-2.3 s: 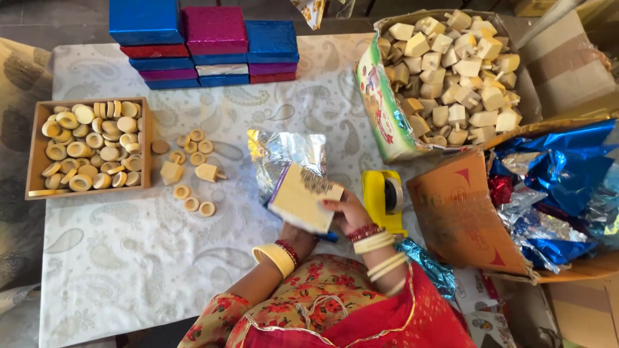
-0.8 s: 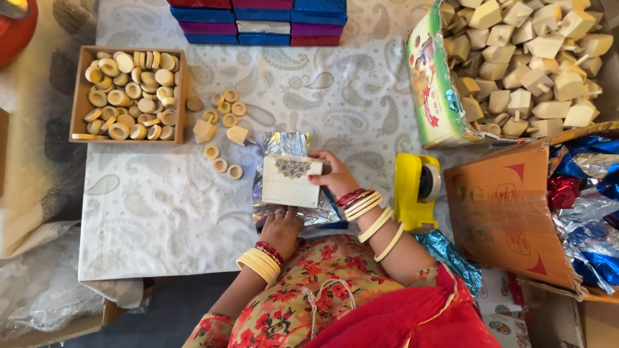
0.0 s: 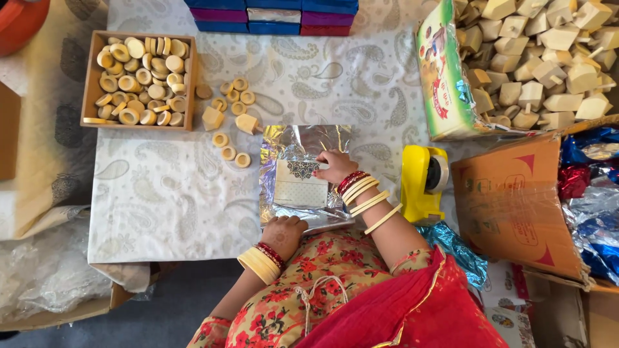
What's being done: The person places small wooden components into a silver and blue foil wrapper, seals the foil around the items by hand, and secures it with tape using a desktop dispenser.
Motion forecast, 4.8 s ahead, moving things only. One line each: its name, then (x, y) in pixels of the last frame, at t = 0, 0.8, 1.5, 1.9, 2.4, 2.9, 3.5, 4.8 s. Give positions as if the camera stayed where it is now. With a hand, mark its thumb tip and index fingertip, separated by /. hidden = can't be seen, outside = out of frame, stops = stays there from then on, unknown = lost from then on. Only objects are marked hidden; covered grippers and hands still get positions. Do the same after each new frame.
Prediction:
small cream patterned box: (301, 183) (310, 170) (312, 168) (309, 165) hidden hidden hidden hidden
blue and silver foil wrapper: (307, 177) (309, 166) (309, 170) (311, 166) (311, 163) (318, 166) (310, 175) (302, 176)
left hand: (298, 233)/(302, 229) (308, 179)/(298, 173) (300, 180)/(292, 168) (301, 175)/(299, 160) (298, 173)/(299, 161) (304, 139)/(300, 116) (304, 183)/(305, 178) (294, 190)/(300, 181)
right hand: (313, 175)/(319, 161) (321, 183)/(322, 174) (342, 201)/(345, 184) (356, 193)/(364, 187) (312, 215)/(305, 181) (319, 214)/(307, 180) (316, 212)/(305, 185) (312, 203)/(317, 181)

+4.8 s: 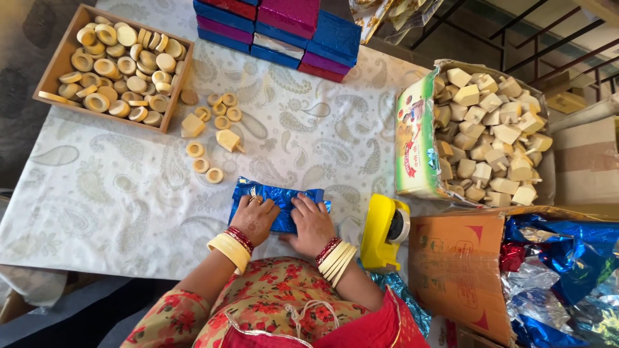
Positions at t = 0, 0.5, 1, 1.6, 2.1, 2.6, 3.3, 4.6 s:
blue and silver foil wrapper: (280, 205) (274, 208) (275, 207) (280, 209) (273, 196) (280, 189) stops
left hand: (268, 218)/(276, 209) (237, 198)/(254, 179) (241, 178)/(249, 171) (285, 234)/(292, 211) (280, 226)/(287, 194) (288, 221)/(294, 193) (294, 213)/(296, 188) (292, 212)/(300, 191)
right hand: (286, 233)/(294, 212) (290, 239)/(291, 216) (294, 238)/(295, 216) (416, 181)/(375, 131) (316, 172)/(318, 185) (377, 211)/(365, 214) (370, 232)/(373, 228) (373, 275)/(375, 279)

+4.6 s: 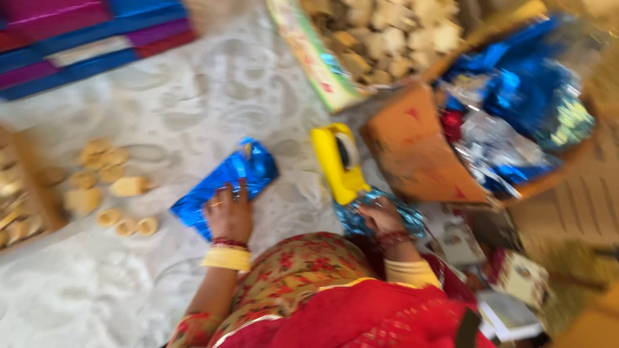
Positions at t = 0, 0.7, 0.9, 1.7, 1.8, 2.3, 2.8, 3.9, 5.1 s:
blue and silver foil wrapper: (225, 189) (234, 195) (230, 192) (232, 196) (228, 197) (230, 196) (237, 192) (244, 189) (246, 186)
left hand: (248, 203)/(241, 180) (259, 210)/(244, 188) (258, 208)/(249, 186) (254, 213)/(253, 193) (252, 213)/(248, 196) (256, 214)/(235, 190) (272, 211)/(244, 191) (252, 223)/(212, 199) (257, 215)/(220, 203)
right hand: (360, 204)/(365, 204) (141, 188)/(104, 7) (232, 184)/(230, 155) (252, 191)/(251, 153) (246, 179)/(249, 139) (288, 197)/(294, 156) (292, 207)/(292, 188) (367, 189)/(367, 188) (373, 199)/(380, 188)

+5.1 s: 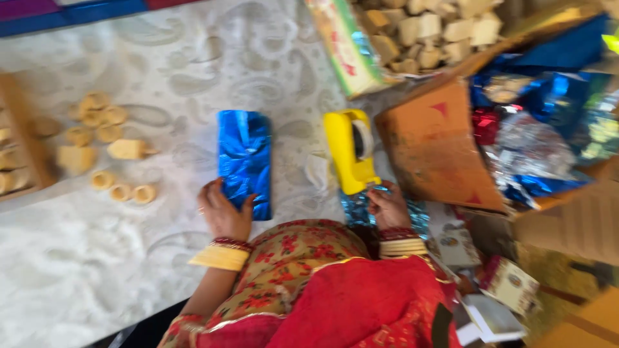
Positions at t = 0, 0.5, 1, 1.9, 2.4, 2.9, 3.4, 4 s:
blue and silver foil wrapper: (245, 164) (247, 166) (245, 167) (244, 166) (244, 170) (235, 174) (238, 171) (253, 172)
left hand: (253, 196)/(216, 180) (250, 199)/(239, 189) (253, 205)/(244, 198) (250, 208)/(243, 202) (251, 210)/(241, 192) (242, 217)/(243, 191) (219, 193)/(206, 184) (236, 149)/(229, 145)
right hand: (373, 191)/(381, 181) (341, 218)/(345, 206) (251, 186)/(249, 165) (248, 188)/(237, 154) (256, 182)/(242, 146) (281, 195)/(248, 181) (273, 166)/(269, 138) (274, 136)/(269, 135)

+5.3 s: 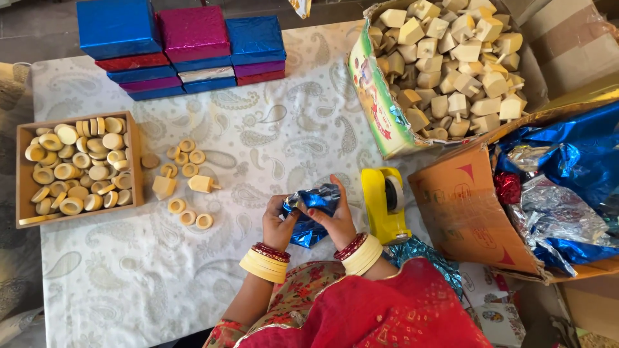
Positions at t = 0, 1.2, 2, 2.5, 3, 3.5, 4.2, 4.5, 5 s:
left hand: (298, 210)/(295, 201) (303, 208)/(293, 199) (284, 218)/(279, 208) (298, 227)/(293, 199) (297, 225)/(290, 199) (306, 222)/(301, 198) (307, 220)/(302, 206) (301, 234)/(295, 193) (300, 222)/(293, 194)
right hand: (311, 212)/(330, 177) (318, 212)/(323, 174) (307, 226)/(323, 177) (308, 222)/(323, 177) (328, 215)/(333, 188) (316, 216)/(316, 189) (311, 224)/(317, 203) stops

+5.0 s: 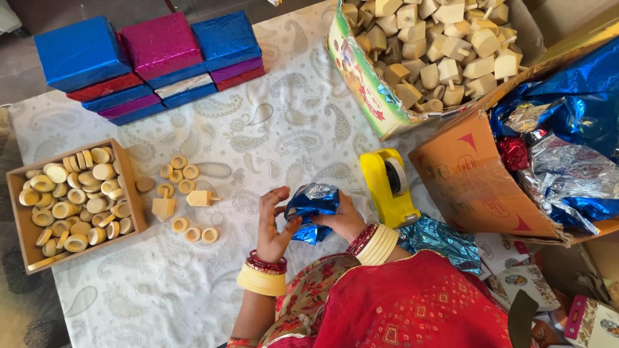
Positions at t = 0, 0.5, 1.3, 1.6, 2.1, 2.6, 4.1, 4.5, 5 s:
blue and silver foil wrapper: (311, 210) (310, 214) (314, 213) (315, 213) (315, 217) (318, 215) (316, 216) (314, 216) (313, 225)
left hand: (297, 219)/(286, 192) (283, 210)/(283, 207) (307, 214)/(307, 195) (308, 215)/(306, 198) (314, 215)/(307, 194) (311, 219)/(309, 202) (313, 218)/(304, 198) (319, 226)/(305, 203) (317, 228)/(308, 213)
right hand: (312, 219)/(314, 194) (312, 220)/(317, 189) (317, 219)/(318, 187) (318, 212)/(331, 172) (316, 195)/(304, 193) (312, 202)/(308, 199) (321, 211)/(319, 200) (318, 210)/(316, 198) (328, 211)/(318, 208)

